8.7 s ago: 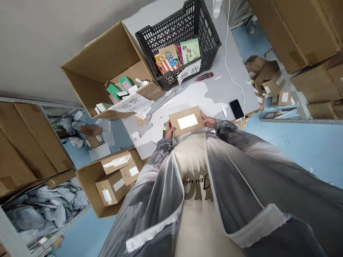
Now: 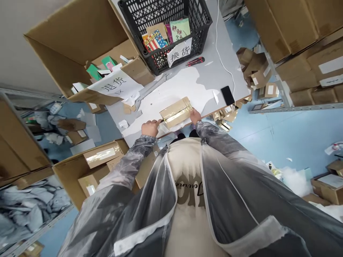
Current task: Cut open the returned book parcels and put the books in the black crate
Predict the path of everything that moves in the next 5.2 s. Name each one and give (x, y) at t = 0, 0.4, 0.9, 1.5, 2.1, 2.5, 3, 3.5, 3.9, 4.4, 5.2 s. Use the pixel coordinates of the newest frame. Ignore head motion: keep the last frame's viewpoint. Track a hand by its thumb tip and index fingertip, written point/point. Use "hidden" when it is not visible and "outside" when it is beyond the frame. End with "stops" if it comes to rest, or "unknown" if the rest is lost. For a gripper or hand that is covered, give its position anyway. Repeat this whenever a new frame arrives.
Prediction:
small taped cardboard parcel: (176, 114) (176, 113) (175, 112) (175, 110) (181, 109) (182, 109) (185, 111) (187, 113) (189, 114) (190, 115) (182, 110)
black and yellow utility knife: (159, 122) (159, 126) (162, 126) (162, 122) (166, 118) (169, 122) (171, 122) (172, 121) (171, 122) (171, 122) (165, 122)
left hand: (157, 126)/(162, 120) (159, 132)/(161, 123) (162, 128)/(160, 124) (163, 126)/(159, 121) (167, 122)/(165, 115) (168, 129)/(169, 120) (170, 128)/(173, 120) (170, 124)/(173, 118) (169, 124)/(172, 119) (168, 125)/(172, 120) (166, 124)/(165, 119)
right hand: (189, 109)/(188, 107) (187, 109)/(187, 98) (175, 108)/(172, 100) (171, 99)/(177, 100) (176, 94)/(182, 95) (176, 110)/(167, 105) (177, 111)/(174, 110) (180, 109)/(175, 106) (183, 123)/(184, 117) (186, 125)/(186, 116) (180, 121)/(178, 114)

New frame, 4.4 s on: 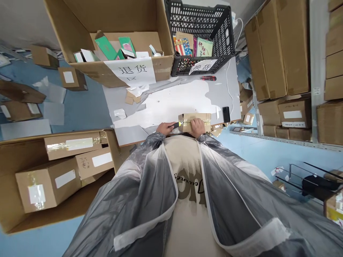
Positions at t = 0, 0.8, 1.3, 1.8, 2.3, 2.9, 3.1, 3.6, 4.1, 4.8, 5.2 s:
small taped cardboard parcel: (195, 123) (187, 116) (186, 114) (185, 116) (185, 115) (188, 107) (187, 109) (187, 107) (187, 107) (195, 105) (200, 104)
black and yellow utility knife: (175, 125) (168, 124) (166, 123) (167, 124) (166, 125) (161, 129) (163, 122) (170, 127) (169, 124) (162, 113) (178, 117)
left hand: (173, 127)/(176, 123) (169, 126)/(169, 121) (167, 125)/(167, 121) (167, 128)/(166, 123) (167, 127)/(166, 123) (159, 129)/(158, 128) (163, 122)/(163, 120) (171, 128)/(169, 123) (168, 124)/(169, 122) (163, 114)/(161, 113) (178, 118)/(176, 117)
right hand: (189, 131)/(190, 123) (183, 127)/(183, 119) (181, 125)/(181, 117) (181, 125)/(180, 119) (180, 125)/(178, 117) (181, 119)/(182, 109) (180, 120)/(181, 112) (181, 119)/(181, 110) (181, 117)/(182, 116) unknown

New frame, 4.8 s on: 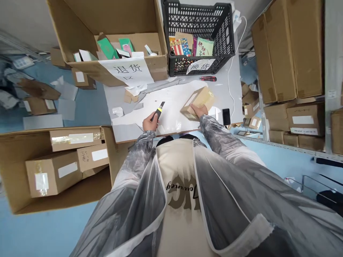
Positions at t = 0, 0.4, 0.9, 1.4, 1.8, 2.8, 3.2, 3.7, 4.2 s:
small taped cardboard parcel: (191, 106) (196, 105) (195, 103) (195, 111) (194, 113) (196, 113) (195, 116) (197, 116) (190, 109)
black and yellow utility knife: (158, 113) (174, 118) (173, 117) (178, 116) (178, 118) (177, 125) (174, 123) (174, 120) (164, 113)
left hand: (158, 114)/(157, 112) (173, 118)/(172, 117) (173, 116)/(172, 116) (177, 117)/(176, 117) (177, 118)/(176, 118) (175, 127)/(174, 124) (174, 124)/(173, 122) (173, 121)/(173, 119) (164, 113)/(163, 111)

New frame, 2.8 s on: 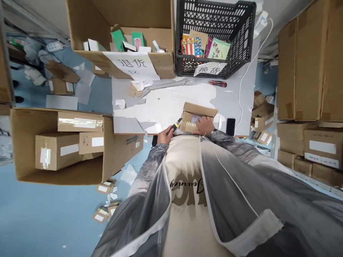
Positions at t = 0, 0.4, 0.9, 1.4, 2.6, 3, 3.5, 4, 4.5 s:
small taped cardboard parcel: (198, 119) (195, 121) (197, 121) (192, 113) (201, 104) (199, 110) (192, 124) (193, 123) (196, 124)
black and yellow utility knife: (175, 126) (172, 124) (173, 121) (163, 113) (179, 115) (180, 117) (179, 124) (177, 126) (162, 122)
left hand: (173, 129)/(173, 125) (171, 125)/(172, 123) (171, 122)/(172, 120) (162, 113)/(162, 111) (178, 116)/(180, 115) (179, 117)/(181, 116) (177, 128)/(176, 123) (176, 126)/(177, 125) (163, 125)/(161, 119)
right hand: (193, 130)/(197, 125) (193, 131)/(192, 129) (202, 132)/(203, 123) (199, 127)/(203, 120) (196, 107)/(191, 101) (193, 110)/(190, 103) (188, 116)/(192, 117) (192, 109)/(197, 116) (208, 119)/(210, 114)

